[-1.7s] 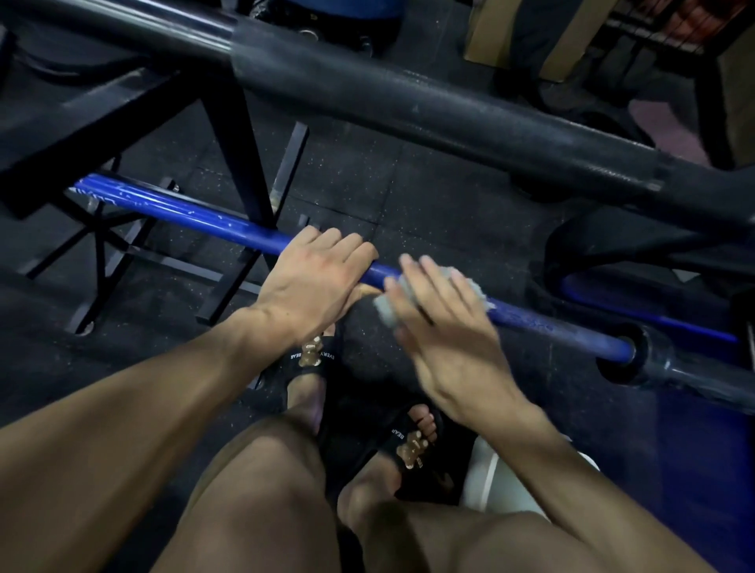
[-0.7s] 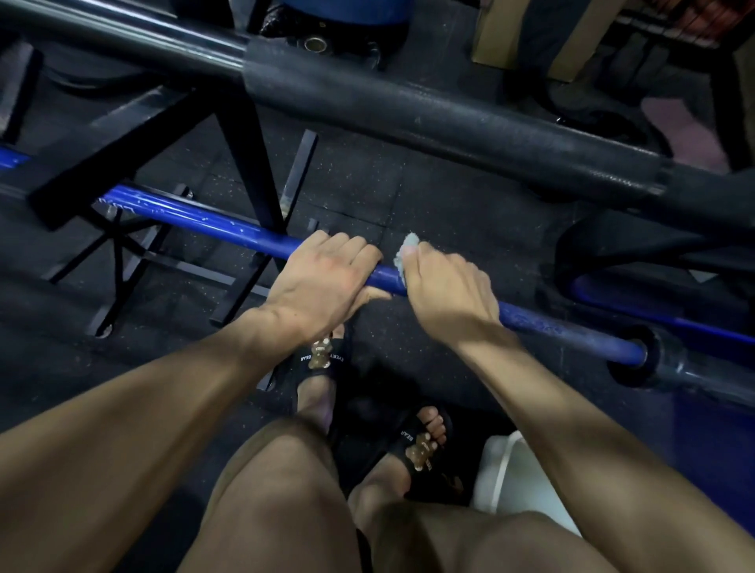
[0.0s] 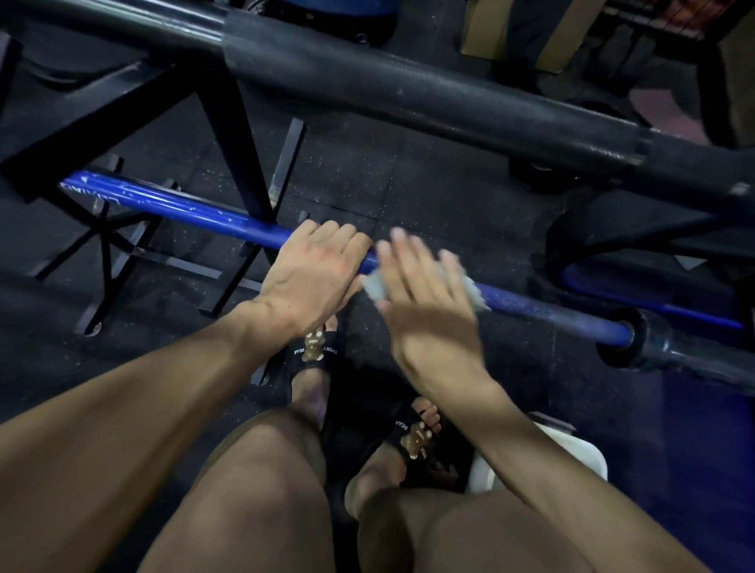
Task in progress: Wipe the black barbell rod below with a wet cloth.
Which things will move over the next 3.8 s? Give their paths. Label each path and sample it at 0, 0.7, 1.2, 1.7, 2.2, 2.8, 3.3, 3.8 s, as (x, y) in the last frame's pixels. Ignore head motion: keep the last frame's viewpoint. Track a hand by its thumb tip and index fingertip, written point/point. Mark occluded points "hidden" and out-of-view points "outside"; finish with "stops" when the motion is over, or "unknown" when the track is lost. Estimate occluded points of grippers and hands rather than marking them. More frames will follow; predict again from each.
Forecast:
light blue cloth: (422, 285) (469, 289) (449, 275) (399, 259) (484, 296) (352, 254) (446, 283) (388, 263)
left hand: (358, 271)/(345, 246) (379, 271)/(360, 221) (379, 272)/(360, 224) (377, 270)/(360, 227) (380, 271)/(359, 228) (329, 270)/(338, 214) (243, 284)/(279, 223) (236, 291)/(279, 228)
right hand: (385, 296)/(394, 241) (478, 295)/(475, 269) (453, 280)/(452, 275) (408, 258)/(389, 259) (499, 301)/(488, 285) (353, 262)/(359, 240) (445, 299)/(460, 260) (388, 282)/(397, 244)

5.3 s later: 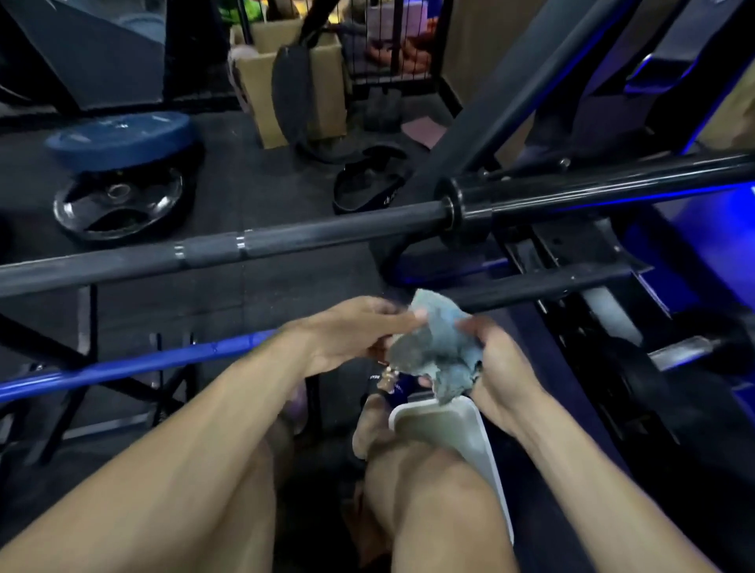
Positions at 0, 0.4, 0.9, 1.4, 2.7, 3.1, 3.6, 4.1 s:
light blue cloth: (436, 343) (409, 330) (402, 346) (447, 275) (368, 280) (408, 269) (384, 310) (422, 296)
left hand: (428, 316)/(419, 340) (392, 321)/(396, 327) (364, 347)/(394, 348) (380, 303)/(371, 302) (380, 293)/(381, 308) (388, 306)/(381, 311) (371, 308)/(369, 323) (381, 301)/(381, 311)
right hand: (456, 323)/(425, 332) (413, 337)/(406, 317) (401, 348)/(398, 340) (431, 277)/(438, 274) (379, 283)/(385, 287) (407, 263)/(406, 257) (410, 317)/(393, 291) (429, 292)/(423, 296)

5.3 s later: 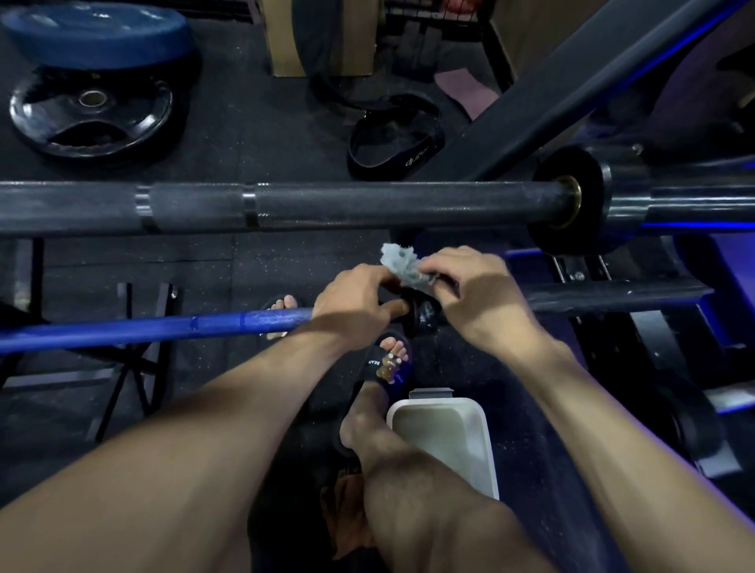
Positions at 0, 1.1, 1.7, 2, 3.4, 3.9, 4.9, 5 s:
light blue cloth: (406, 267) (425, 299) (411, 275) (426, 285) (410, 307) (473, 274) (407, 296) (438, 290)
left hand: (402, 305)/(402, 292) (405, 304)/(413, 280) (405, 302)/(404, 299) (409, 304)/(411, 301) (387, 302)/(405, 288) (410, 300)/(423, 268) (406, 309)/(414, 286) (411, 304)/(416, 279)
right hand: (439, 284)/(416, 274) (454, 307)/(436, 286) (444, 296)/(417, 285) (456, 294)/(433, 283) (448, 332)/(421, 310) (491, 296)/(481, 272) (423, 322)/(416, 314) (463, 306)/(456, 293)

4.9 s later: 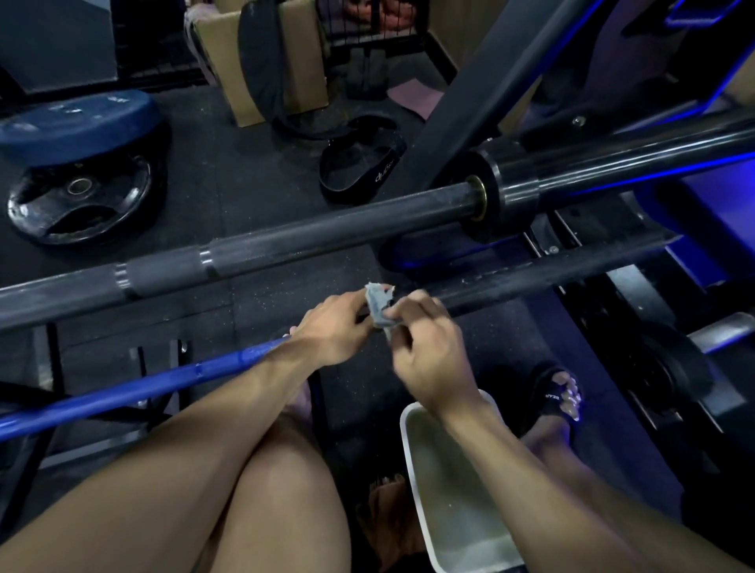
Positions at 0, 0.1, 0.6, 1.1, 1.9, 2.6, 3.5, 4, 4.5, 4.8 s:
light blue cloth: (380, 305) (408, 293) (385, 282) (375, 286) (436, 332) (431, 372) (443, 317) (413, 323) (407, 394) (390, 331)
left hand: (385, 317)/(390, 294) (389, 311)/(391, 287) (384, 316)/(393, 296) (388, 313)/(380, 313) (387, 310)/(394, 278) (390, 294)/(402, 275) (387, 287)/(401, 274) (389, 285)/(402, 277) (384, 284)/(397, 281) (396, 288)/(402, 282)
right hand: (399, 325)/(391, 319) (433, 303)/(424, 293) (410, 303)/(399, 294) (400, 291)/(393, 282) (459, 320)/(457, 309) (432, 354)/(436, 344) (472, 300)/(472, 298) (401, 336)/(400, 325) (422, 371)/(429, 381) (406, 318)/(416, 309)

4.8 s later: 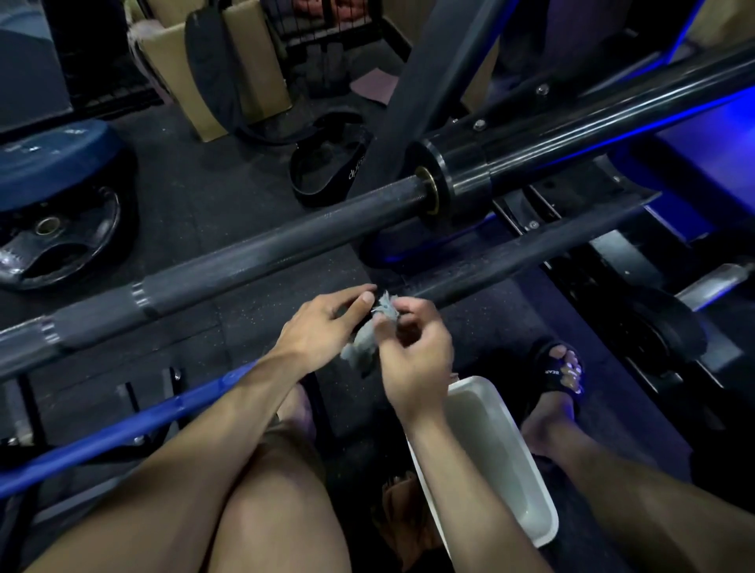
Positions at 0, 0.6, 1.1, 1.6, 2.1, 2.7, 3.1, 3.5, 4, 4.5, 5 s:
light blue cloth: (369, 336) (378, 336) (375, 324) (357, 297) (393, 352) (433, 354) (398, 347) (375, 314) (422, 303) (451, 279) (387, 294)
left hand: (370, 290)/(378, 282) (370, 289)/(374, 289) (371, 289)/(378, 291) (350, 302)/(369, 317) (366, 286)/(371, 283) (369, 293)/(367, 287) (367, 285)/(370, 287) (375, 294)/(378, 296) (364, 288)/(369, 287) (376, 295)/(374, 283) (373, 298)/(367, 281)
right hand: (384, 319)/(392, 309) (392, 333)/(397, 322) (381, 323)/(386, 308) (357, 301)/(364, 279) (392, 346)/(406, 339) (455, 335)/(451, 322) (410, 340)/(416, 335) (386, 312)/(397, 297) (432, 293)/(436, 280) (477, 270)/(465, 263) (393, 303)/(395, 297)

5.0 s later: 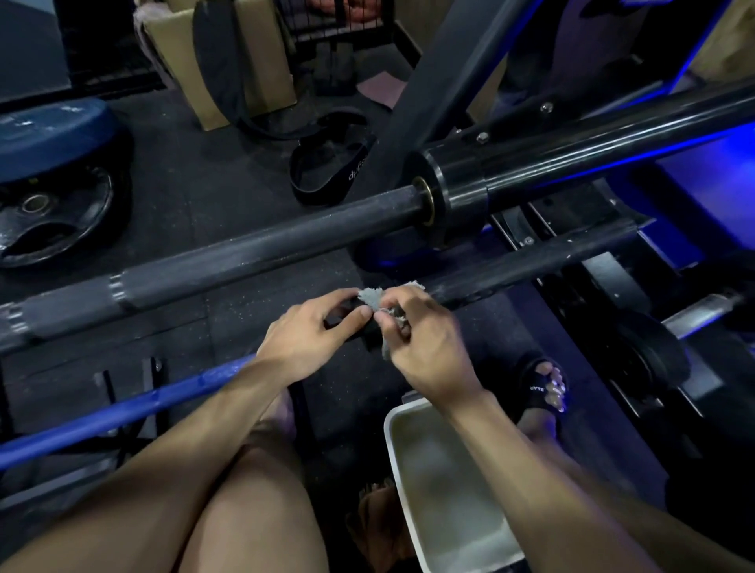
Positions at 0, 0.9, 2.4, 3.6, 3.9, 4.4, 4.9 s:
light blue cloth: (377, 301) (471, 266) (392, 315) (393, 288) (406, 294) (406, 296) (444, 274)
left hand: (363, 304)/(358, 285) (365, 305)/(363, 286) (377, 336)/(361, 290) (382, 354)/(358, 295) (383, 338)/(359, 291) (386, 344)/(359, 289) (387, 343)/(360, 296)
right hand: (383, 310)/(385, 304) (469, 270)/(470, 261) (404, 286)/(409, 299) (387, 295)/(385, 312) (417, 280)/(414, 280) (407, 280)/(419, 293) (444, 282)/(434, 280)

